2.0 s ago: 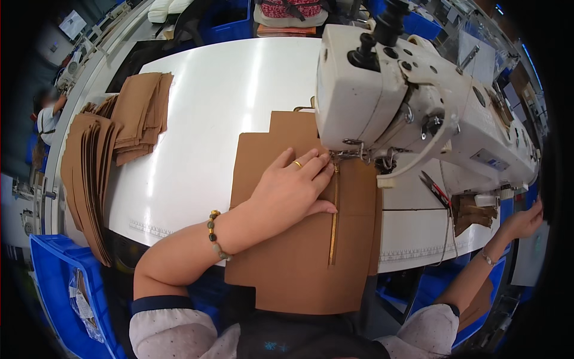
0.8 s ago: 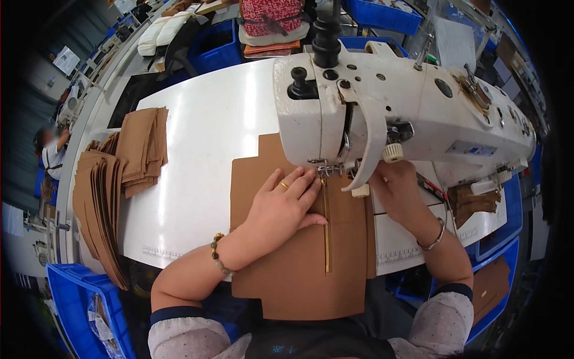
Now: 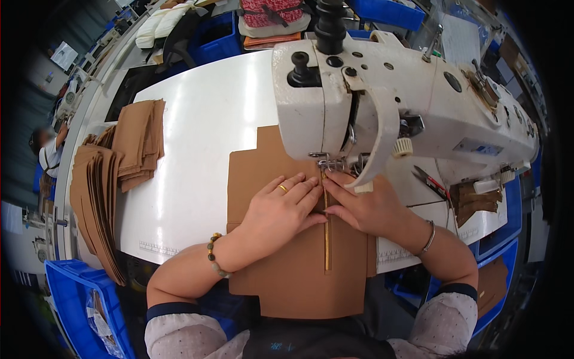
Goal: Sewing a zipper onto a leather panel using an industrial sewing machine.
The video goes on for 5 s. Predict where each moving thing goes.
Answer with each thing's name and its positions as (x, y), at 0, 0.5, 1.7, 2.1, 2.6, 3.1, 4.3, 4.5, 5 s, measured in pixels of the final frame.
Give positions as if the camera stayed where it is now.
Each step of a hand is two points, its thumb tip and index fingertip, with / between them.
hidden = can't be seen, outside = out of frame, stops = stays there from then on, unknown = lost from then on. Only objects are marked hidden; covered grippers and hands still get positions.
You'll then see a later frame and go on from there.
brown leather panel with gold zipper: (302, 221) (302, 222) (301, 209) (301, 206) (302, 204) stops
left hand: (321, 221)/(318, 189) (320, 229)/(318, 182) (320, 217)/(315, 174) (319, 214)/(315, 173) (320, 229)/(315, 186) (300, 251)/(299, 247) (298, 243)/(297, 248) (304, 272)/(320, 248) (308, 283)/(326, 257)
right hand: (330, 212)/(328, 184) (328, 221)/(337, 197) (329, 210)/(329, 175) (329, 207)/(329, 173) (339, 197)/(343, 182) (360, 258)/(364, 250) (339, 269)/(332, 258) (342, 277)/(334, 264) (345, 282)/(333, 268)

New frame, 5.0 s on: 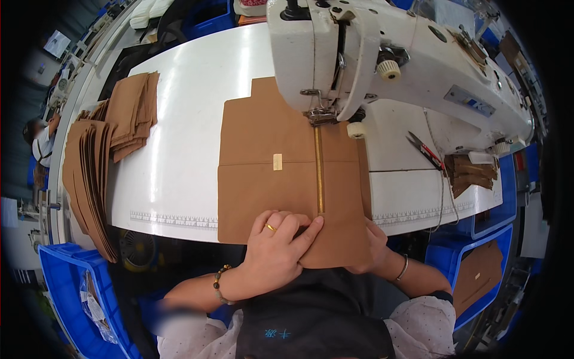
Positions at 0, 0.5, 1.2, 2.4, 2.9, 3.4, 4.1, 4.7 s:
brown leather panel with gold zipper: (293, 163) (294, 164) (294, 165) (292, 135) (293, 131) (291, 126) (290, 109) (289, 103)
left hand: (303, 249)/(321, 219) (320, 271)/(318, 224) (309, 224)/(309, 173) (312, 187)/(308, 136) (310, 194)/(307, 157) (311, 189)/(312, 153) (313, 199)/(308, 151) (314, 185)/(307, 140)
right hand: (340, 250)/(328, 233) (363, 240)/(365, 232) (328, 237)/(327, 220) (326, 192)/(330, 156) (327, 198)/(326, 165) (327, 197)/(326, 164) (327, 183)/(330, 158) (325, 177)/(326, 148)

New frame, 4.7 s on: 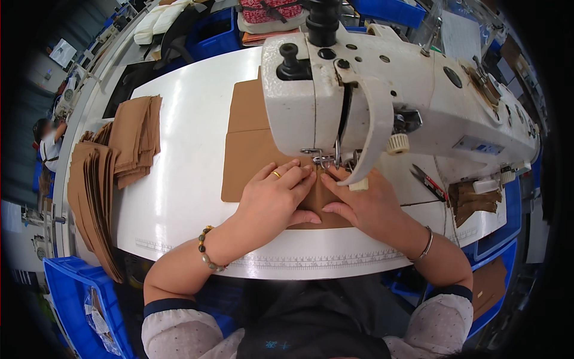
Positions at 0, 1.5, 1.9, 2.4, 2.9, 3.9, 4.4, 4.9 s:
brown leather panel with gold zipper: (292, 136) (295, 133) (295, 130) (290, 125) (290, 125) (291, 125) (360, 156) (358, 166)
left hand: (316, 221)/(310, 176) (313, 209)/(311, 171) (314, 209)/(310, 171) (324, 205)/(316, 170) (322, 206)/(317, 171) (334, 213)/(325, 177) (305, 209)/(317, 184) (300, 214)/(315, 190)
right hand: (327, 213)/(329, 183) (328, 199)/(332, 181) (327, 199)/(331, 178) unknown

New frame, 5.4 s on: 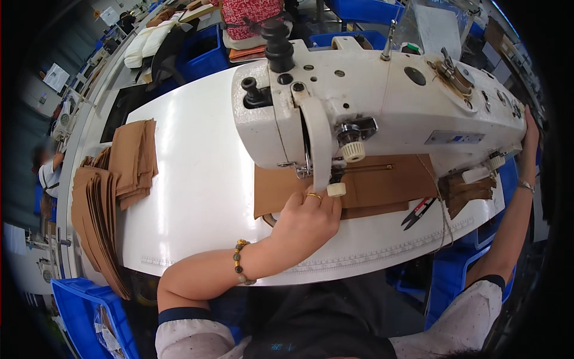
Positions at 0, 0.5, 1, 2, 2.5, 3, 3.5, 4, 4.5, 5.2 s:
brown leather panel with gold zipper: (345, 171) (347, 169) (346, 168) (341, 175) (331, 170) (329, 163) (325, 160) (323, 162) (319, 173) (328, 165)
left hand: (313, 211)/(325, 186) (314, 197)/(327, 173) (321, 197)/(330, 173) (292, 201)/(300, 193) (303, 242)/(308, 227) (287, 161)/(282, 131) (300, 145)/(303, 129) (301, 143)/(302, 130) (250, 140)/(245, 125) (306, 212)/(304, 180)
right hand: (525, 113)/(517, 112) (533, 130)/(533, 132) (349, 264)/(346, 257) (393, 295)/(391, 272) (335, 211)/(325, 192) (338, 198)/(322, 186) (333, 195)/(319, 181) (333, 204)/(322, 188) (319, 228)/(318, 188) (329, 218)/(321, 180)

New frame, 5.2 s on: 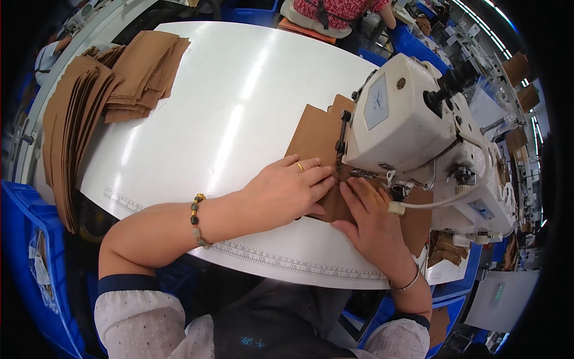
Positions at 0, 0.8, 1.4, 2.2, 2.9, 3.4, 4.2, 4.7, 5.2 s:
brown leather panel with gold zipper: (359, 175) (364, 175) (362, 172) (362, 172) (371, 177) (370, 180) (371, 176) stops
left hand: (317, 210)/(330, 178) (330, 209)/(333, 179) (331, 211)/(334, 182) (332, 211)/(334, 182) (321, 210)/(328, 178) (316, 209)/(322, 179) (318, 204)/(322, 177) stops
right hand: (334, 224)/(346, 185) (536, 207)/(534, 201) (521, 228)/(516, 222) (512, 233)/(508, 226) (337, 204)/(344, 190) (328, 205)/(339, 194) (334, 203)/(340, 196) (338, 201)/(345, 194) (519, 206)/(517, 204)

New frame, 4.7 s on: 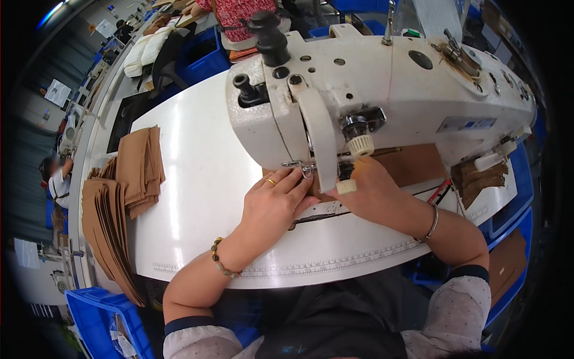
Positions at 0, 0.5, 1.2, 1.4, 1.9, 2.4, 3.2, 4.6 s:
brown leather panel with gold zipper: (352, 153) (348, 154) (347, 155) (348, 155) (350, 155) (354, 156) (353, 213) (352, 218)
left hand: (313, 201)/(306, 180) (315, 201)/(307, 177) (313, 200)/(306, 180) (311, 201)/(306, 180) (311, 200)/(305, 180) (313, 201)/(302, 182) (301, 274)/(298, 258) (307, 290)/(318, 276)

